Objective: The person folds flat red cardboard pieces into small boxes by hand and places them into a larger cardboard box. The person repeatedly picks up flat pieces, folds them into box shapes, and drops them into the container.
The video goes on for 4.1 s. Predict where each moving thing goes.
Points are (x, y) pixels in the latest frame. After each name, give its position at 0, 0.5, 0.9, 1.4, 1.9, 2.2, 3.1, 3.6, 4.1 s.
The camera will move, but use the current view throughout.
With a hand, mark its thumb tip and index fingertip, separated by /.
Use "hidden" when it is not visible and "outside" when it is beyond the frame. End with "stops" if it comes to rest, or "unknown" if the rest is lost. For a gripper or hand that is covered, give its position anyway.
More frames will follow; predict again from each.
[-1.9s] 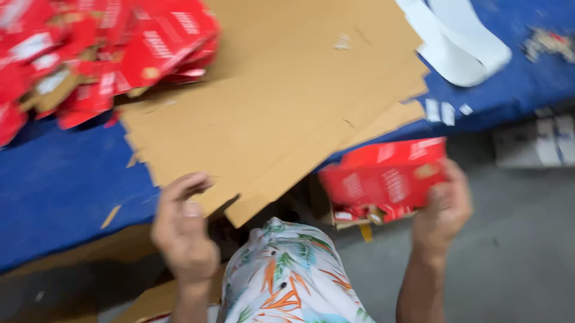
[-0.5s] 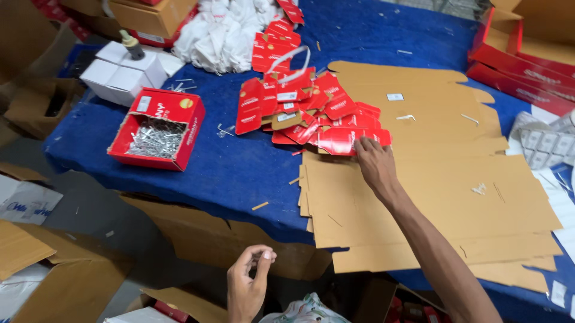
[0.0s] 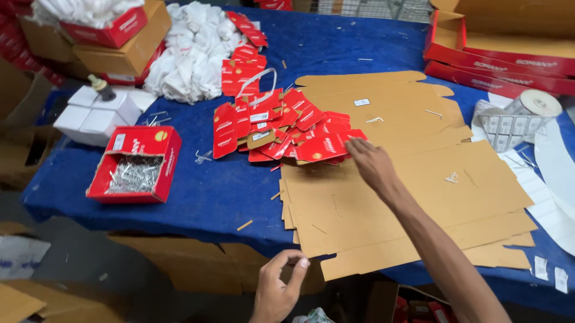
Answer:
small red cardboard box: (329, 146) (311, 251) (329, 274) (351, 265) (360, 257) (345, 256) (347, 256) (337, 258) (388, 279)
left hand: (304, 260)/(303, 259) (325, 268)/(310, 228) (334, 293)/(321, 237) (356, 315)/(316, 226) (362, 290)/(322, 237) (332, 252)/(325, 236) (333, 252)/(335, 242) (326, 250)/(333, 245) (364, 236)/(363, 222)
right hand: (361, 153)/(349, 139) (326, 302)/(326, 279) (333, 262)/(339, 230) (350, 279)/(352, 236) (382, 266)/(373, 241) (361, 251)/(353, 234) (381, 254)/(360, 245) (339, 264)/(341, 251) (388, 301)/(410, 270)

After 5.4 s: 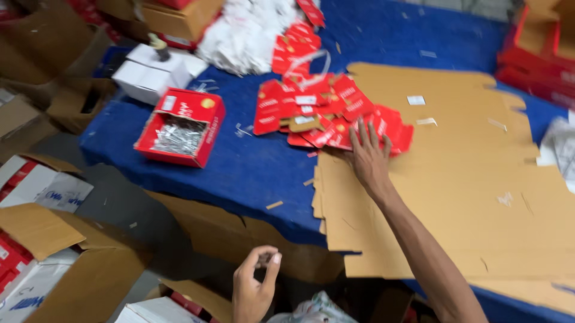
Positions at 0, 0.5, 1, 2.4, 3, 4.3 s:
small red cardboard box: (364, 133) (337, 249) (366, 276) (398, 269) (397, 268) outside
left hand: (279, 256)/(277, 251) (341, 300)/(329, 234) (356, 319)/(357, 237) (391, 267)/(394, 248) (386, 256)/(388, 250) (369, 247)/(374, 239)
right hand: (356, 154)/(356, 129) (356, 271)/(348, 249) (355, 322)/(378, 244) (415, 278)/(409, 260) (436, 278)/(413, 261) outside

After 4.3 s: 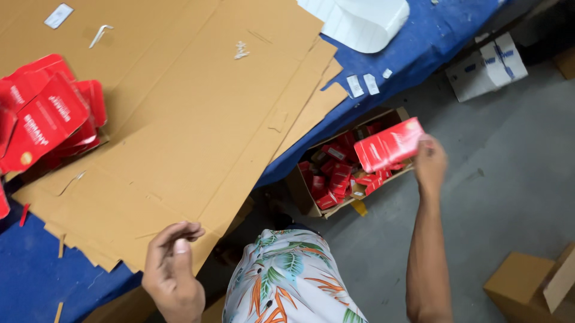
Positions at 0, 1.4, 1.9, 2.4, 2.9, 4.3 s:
small red cardboard box: (43, 123) (75, 109) (181, 295) (213, 311) (208, 256) (219, 249)
left hand: (181, 240)/(181, 224) outside outside/(123, 251) outside/(197, 231) (247, 281)/(162, 242) (204, 264)/(186, 251)
right hand: (420, 142)/(423, 142) (117, 132)/(81, 70) (228, 296)/(194, 243) outside/(204, 248) (243, 264)/(232, 208) (237, 217)/(232, 212)

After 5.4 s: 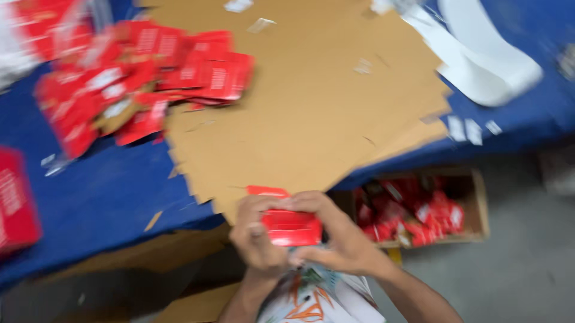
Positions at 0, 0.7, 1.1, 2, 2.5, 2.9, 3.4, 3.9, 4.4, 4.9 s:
small red cardboard box: hidden hidden hidden (275, 120) (283, 226) (318, 222) (335, 204) (297, 205) (283, 228) (284, 238)
large flat brown cardboard sheet: (310, 112) (310, 112) (306, 120) (303, 125) stops
left hand: (256, 222)/(280, 201) (266, 212)/(262, 200) (260, 228)/(256, 222) (222, 260)/(218, 244) (295, 261)/(290, 180) (339, 259)/(312, 184) (354, 231)/(290, 184) (273, 230)/(263, 193) (261, 235)/(260, 216) (272, 261)/(257, 233)
right hand: (297, 247)/(296, 205) (387, 226)/(388, 224) (304, 211)/(306, 202) (298, 152)/(313, 108) (335, 265)/(340, 200) (327, 237)/(325, 189) (339, 208)/(332, 175) (310, 190)/(312, 167) (303, 219)/(294, 199) (297, 222)/(300, 213)

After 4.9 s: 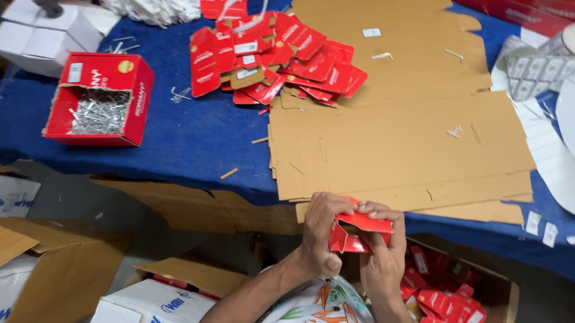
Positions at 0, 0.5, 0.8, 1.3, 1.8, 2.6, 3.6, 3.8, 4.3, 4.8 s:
small red cardboard box: (359, 231) (361, 228) (359, 230) (419, 244) hidden hidden hidden hidden hidden hidden
small red cardboard box: hidden hidden hidden hidden hidden (310, 65) (323, 238) (348, 251) (360, 221) (358, 230)
left hand: (351, 241)/(347, 212) (347, 219)/(351, 209) (355, 219)/(355, 211) (356, 203)/(354, 181) (331, 206)/(330, 194) (220, 229)/(219, 226) (315, 243)/(341, 196) (344, 254)/(349, 197) (360, 230)/(341, 199) (351, 233)/(350, 210)
right hand: (367, 225)/(374, 219) (386, 230)/(372, 218) (359, 229)/(365, 220) (429, 273)/(454, 250) (419, 279)/(424, 279) (305, 60)/(327, 41) (373, 246)/(371, 219) (365, 246)/(364, 208) (380, 231)/(370, 206) (371, 225)/(371, 214)

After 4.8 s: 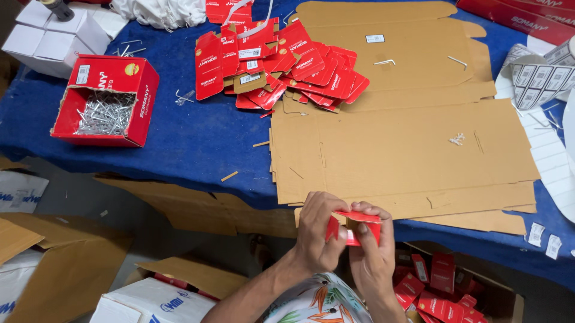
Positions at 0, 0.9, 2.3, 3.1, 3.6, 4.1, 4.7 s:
small red cardboard box: hidden hidden hidden (322, 75) (329, 100) (309, 220) (337, 236)
left hand: (346, 231)/(345, 208) (355, 246)/(351, 225) (329, 209)/(333, 206) (243, 225)/(245, 222) (250, 214)/(251, 215) (300, 228)/(312, 173) (336, 255)/(311, 191)
right hand: (368, 223)/(368, 212) (357, 244)/(367, 231) (432, 290)/(434, 293) (308, 95)/(331, 58) (331, 124)/(359, 93) (331, 254)/(344, 219) (365, 219)/(362, 199)

